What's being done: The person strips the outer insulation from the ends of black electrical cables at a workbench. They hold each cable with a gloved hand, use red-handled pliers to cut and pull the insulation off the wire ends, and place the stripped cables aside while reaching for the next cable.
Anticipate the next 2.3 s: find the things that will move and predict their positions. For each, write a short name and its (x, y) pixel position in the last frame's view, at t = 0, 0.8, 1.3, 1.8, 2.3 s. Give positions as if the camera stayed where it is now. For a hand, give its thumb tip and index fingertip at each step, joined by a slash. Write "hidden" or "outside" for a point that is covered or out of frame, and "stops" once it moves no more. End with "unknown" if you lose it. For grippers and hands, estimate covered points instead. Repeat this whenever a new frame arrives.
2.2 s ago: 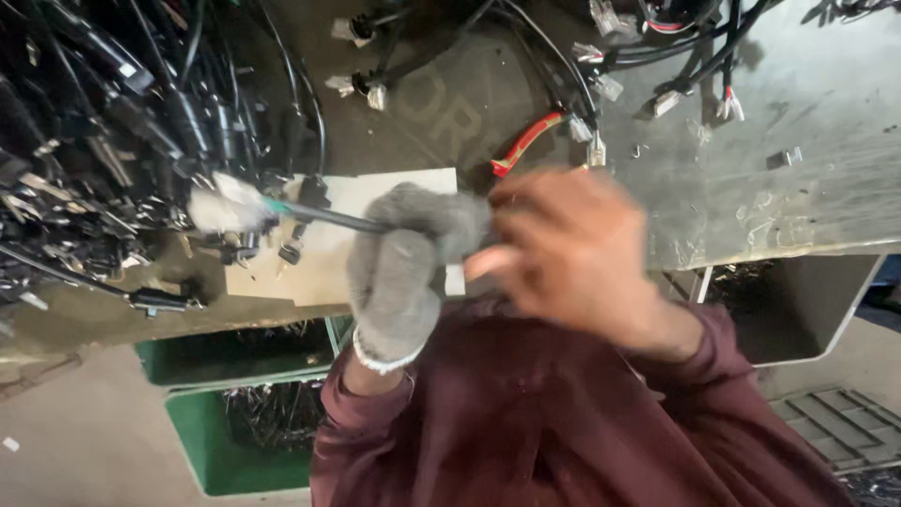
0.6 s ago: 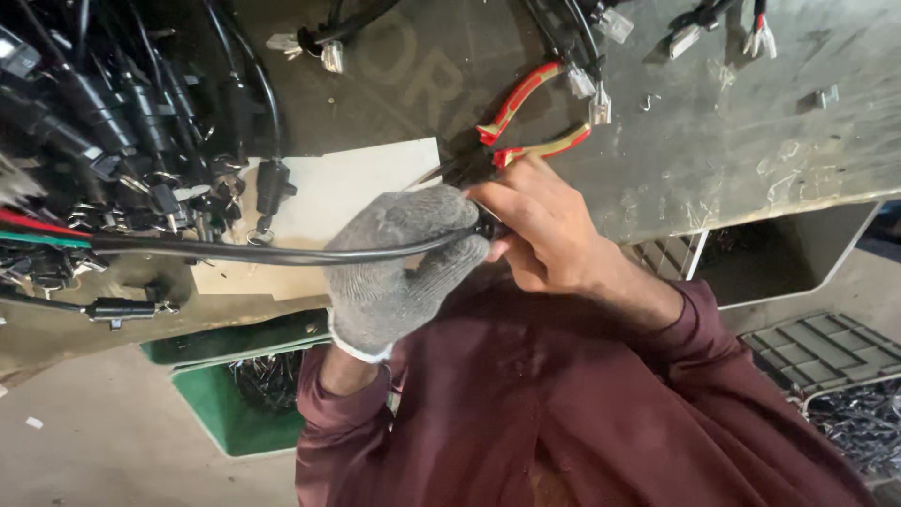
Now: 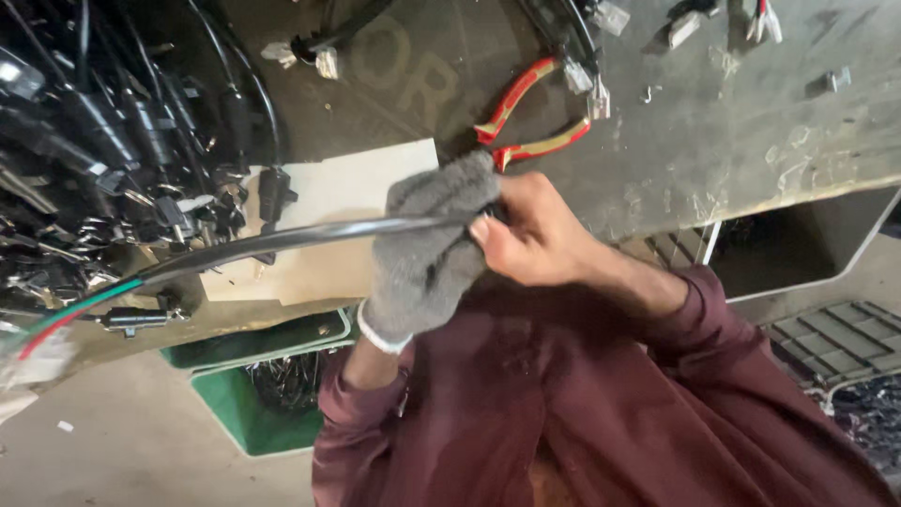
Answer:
red and yellow handled pliers: (510, 135) (510, 135) (557, 141) (496, 216) (487, 218)
black cable with switch and connector: (268, 242) (355, 85) (445, 140) (507, 122) (472, 127)
left hand: (476, 247)/(477, 190) (435, 211)/(427, 160) (440, 253)/(454, 224) (417, 270)/(414, 187) (474, 258)/(396, 203)
right hand: (479, 228)/(462, 222) (458, 216)/(467, 157) (532, 174)/(529, 122) (464, 207)/(489, 180) (472, 215)/(493, 187)

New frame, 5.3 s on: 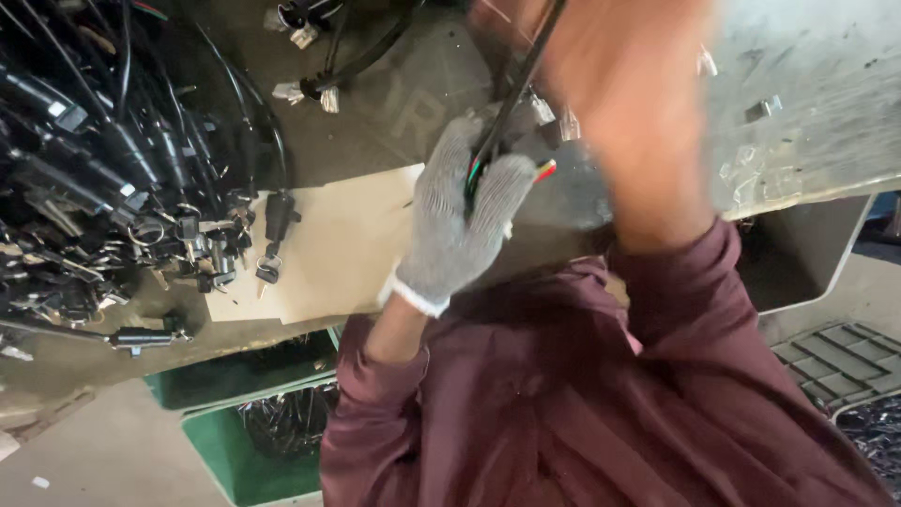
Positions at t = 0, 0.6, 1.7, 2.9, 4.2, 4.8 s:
black cable with switch and connector: (518, 85) (357, 361) (496, 184) (272, 284) (294, 277) (191, 171)
black cable with exposed red wire: hidden (471, 116) (471, 116) (471, 116) (471, 116) (476, 148)
left hand: (522, 173)/(515, 130) (398, 319)/(365, 293) (458, 242)/(449, 217) (447, 252)/(428, 240) (425, 283)/(432, 281) (342, 263)/(373, 244)
right hand: (490, 51)/(471, 54) (410, 343)/(397, 313) (706, 55)/(570, 76) (450, 257)/(440, 205) (434, 296)/(408, 283) (506, 137)/(491, 102)

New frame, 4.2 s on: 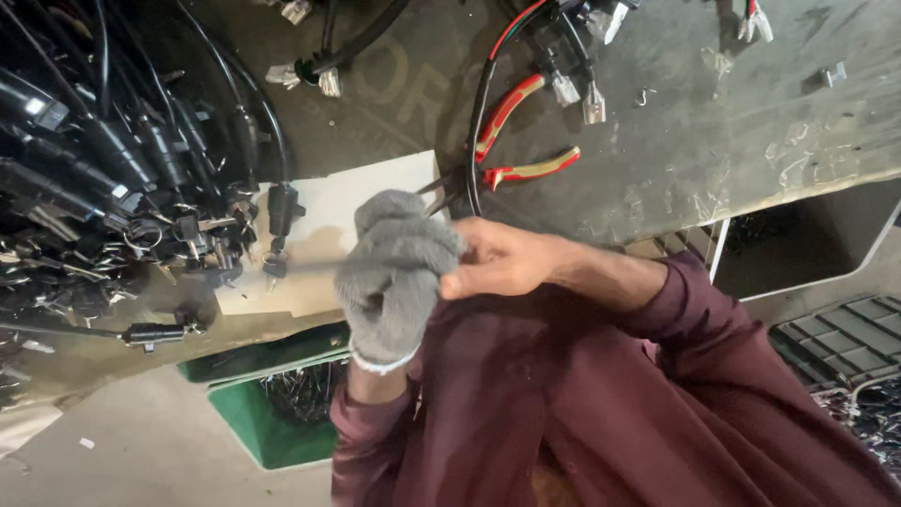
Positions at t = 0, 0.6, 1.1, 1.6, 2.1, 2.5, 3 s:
red and yellow handled pliers: (504, 155) (504, 155) (504, 155) (508, 209) (482, 213) (484, 217) (496, 218)
black cable with switch and connector: (303, 270) (187, 165) (373, 115) (488, 136) (503, 133) (424, 139) (445, 140)
black cable with exposed red wire: (480, 99) (491, 128) hidden hidden hidden hidden hidden
left hand: (437, 276)/(444, 273) (351, 259)/(383, 234) (400, 246)/(425, 208) (417, 247)/(432, 201) (452, 291)/(418, 200) (470, 253)/(395, 204) (483, 258)/(409, 205)
right hand: (447, 286)/(420, 270) (523, 113)/(507, 74) (540, 161)/(562, 83) (487, 221)/(471, 171) (453, 210)/(483, 175) (474, 228)/(482, 190) (489, 216)/(500, 189)

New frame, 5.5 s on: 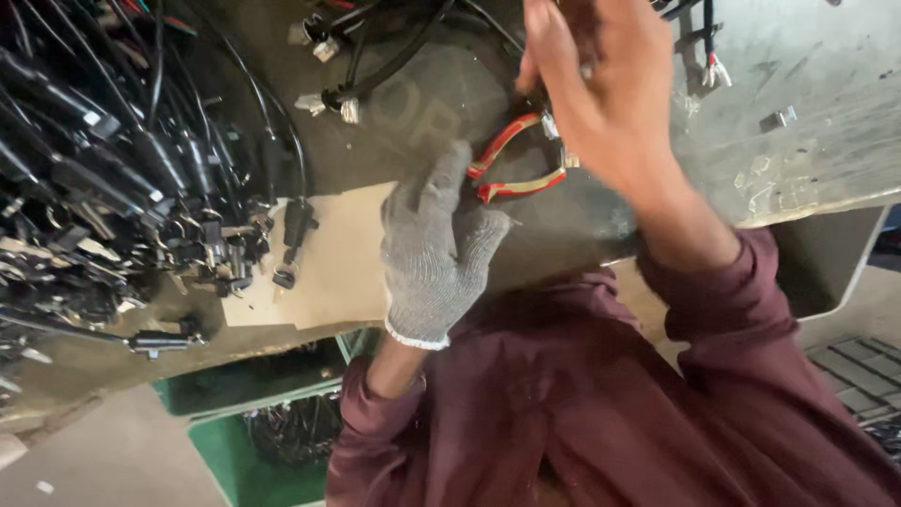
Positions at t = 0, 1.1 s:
left hand: (503, 219)/(454, 159) (378, 290)/(401, 257)

